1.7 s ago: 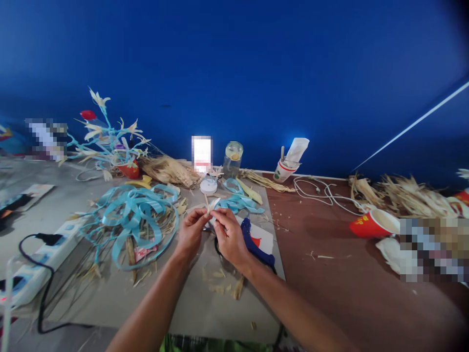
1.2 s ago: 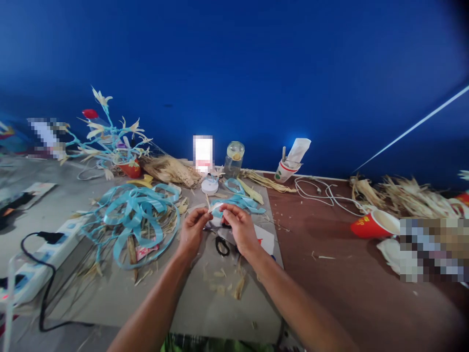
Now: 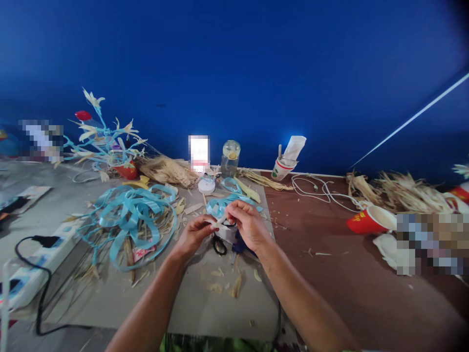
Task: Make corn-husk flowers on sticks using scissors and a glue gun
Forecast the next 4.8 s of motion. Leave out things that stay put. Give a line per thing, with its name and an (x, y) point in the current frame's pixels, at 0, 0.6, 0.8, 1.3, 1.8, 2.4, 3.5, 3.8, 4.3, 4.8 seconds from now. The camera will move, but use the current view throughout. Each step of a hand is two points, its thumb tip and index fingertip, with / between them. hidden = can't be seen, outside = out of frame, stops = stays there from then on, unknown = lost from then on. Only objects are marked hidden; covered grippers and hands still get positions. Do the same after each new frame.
pale corn-husk flower: (219, 223) (218, 225) (217, 225) (219, 228) (220, 224) (217, 216) (218, 224) (219, 222) (217, 219) (214, 213)
left hand: (215, 227)/(215, 226) (214, 227)/(214, 226) (215, 228)/(216, 228) (214, 228)/(215, 220) (218, 226)/(214, 224) (212, 222)/(209, 222) (216, 225)/(212, 221) (217, 224)/(216, 223) (214, 223)/(213, 223) (210, 219)/(208, 217)
right hand: (228, 208)/(229, 213) (217, 217)/(223, 223) (218, 217)/(222, 224) (219, 218)/(220, 223) (222, 213)/(222, 218) (227, 206)/(229, 214) (222, 211)/(220, 220) (223, 212)/(222, 222) (220, 211)/(219, 216) (222, 209)/(219, 212)

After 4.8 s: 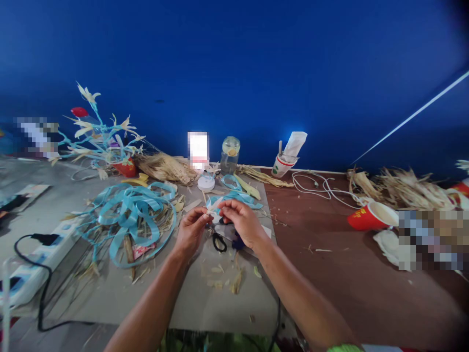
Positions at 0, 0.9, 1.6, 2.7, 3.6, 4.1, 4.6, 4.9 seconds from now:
pale corn-husk flower: (213, 210) (213, 208) (217, 212) (212, 211) (206, 211) (212, 219) (216, 221) (205, 212)
right hand: (221, 206)/(219, 209) (211, 216)/(214, 215) (225, 204)/(224, 206) (230, 195)/(219, 220) (216, 217)/(214, 224) (210, 217)/(211, 213) (224, 208)/(228, 212) (246, 190)/(244, 194)

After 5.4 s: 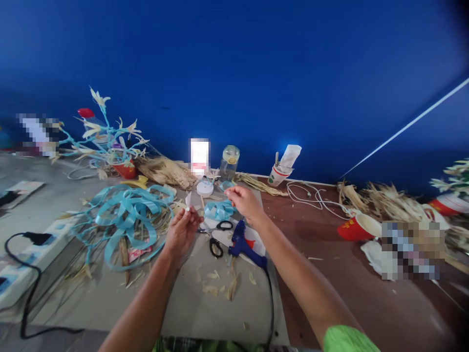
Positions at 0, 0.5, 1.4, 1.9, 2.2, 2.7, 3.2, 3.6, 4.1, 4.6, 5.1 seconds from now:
pale corn-husk flower: (189, 205) (188, 203) (193, 210) (197, 213) (203, 215) (203, 215) (204, 217) (206, 220) (199, 214) stops
pointed corn-husk petal: hidden hidden (215, 204) (215, 204) (215, 204) (214, 204) (213, 205) (214, 207) (233, 198) (250, 190) hidden
left hand: (191, 209)/(194, 212) (193, 211)/(194, 210) (201, 213)/(198, 217) (204, 217)/(203, 218) (206, 219)/(207, 217) (209, 220)/(208, 223) (211, 223)/(209, 223) (210, 226)/(210, 226) (205, 222)/(203, 228) (208, 219)/(206, 224) (204, 217)/(202, 223)
right hand: (227, 191)/(225, 194) (211, 195)/(211, 198) (220, 212)/(216, 209) (210, 215)/(213, 222) (215, 216)/(216, 222) (215, 217)/(215, 222) (216, 217)/(218, 223) (218, 220)/(222, 227) (231, 210)/(230, 216) (248, 197)/(247, 205) (225, 219)/(219, 219)

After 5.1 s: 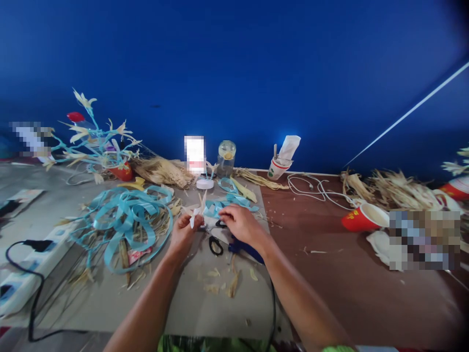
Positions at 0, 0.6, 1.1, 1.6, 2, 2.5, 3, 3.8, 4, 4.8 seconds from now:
pale corn-husk flower: (196, 212) (195, 211) (202, 213) (199, 214) (207, 214) (211, 216) (211, 217) (209, 217) (207, 216) (201, 216)
left hand: (201, 216)/(200, 222) (200, 214)/(199, 220) (205, 217)/(204, 222) (201, 216)/(207, 217) (202, 217)/(204, 218) (205, 220)/(207, 213) (205, 221)/(207, 220) (204, 218)/(205, 218) (201, 217)/(201, 216) (202, 217)/(201, 219)
right hand: (222, 217)/(217, 217) (220, 225)/(217, 225) (212, 214)/(208, 213) (217, 208)/(217, 213) (217, 208)/(218, 212) (213, 211)/(214, 214) (213, 212)/(212, 214) (213, 213)/(211, 215) (218, 209)/(216, 212) (220, 218)/(218, 222)

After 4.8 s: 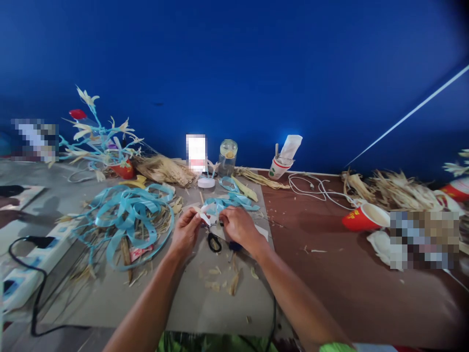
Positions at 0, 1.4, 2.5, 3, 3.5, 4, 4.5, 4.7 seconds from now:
pale corn-husk flower: (202, 214) (194, 204) (196, 205) (197, 207) (198, 205) (199, 206) (193, 205) (191, 205)
right hand: (222, 216)/(219, 220) (217, 219)/(220, 218) (213, 216)/(214, 215) (212, 222)/(210, 221) (214, 220)/(211, 223) (211, 221)/(212, 219) (219, 223)/(211, 214) (232, 226)/(233, 222)

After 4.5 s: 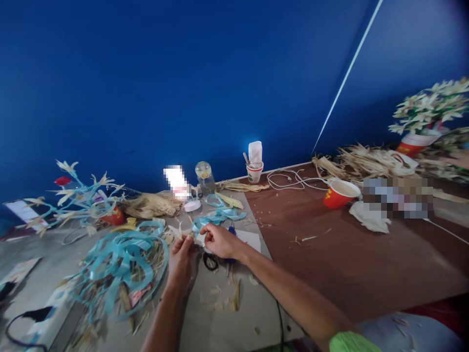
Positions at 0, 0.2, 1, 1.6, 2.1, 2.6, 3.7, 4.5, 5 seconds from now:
blue hot glue gun: (232, 234) (232, 234) (235, 247) (247, 245) (226, 253) (221, 259) (220, 264) stops
right hand: (208, 242)/(199, 235) (220, 241)/(221, 237) (239, 260)/(238, 242) (247, 250)/(237, 241) (228, 261)/(220, 252) (226, 267)/(215, 255) (227, 273)/(214, 258) stops

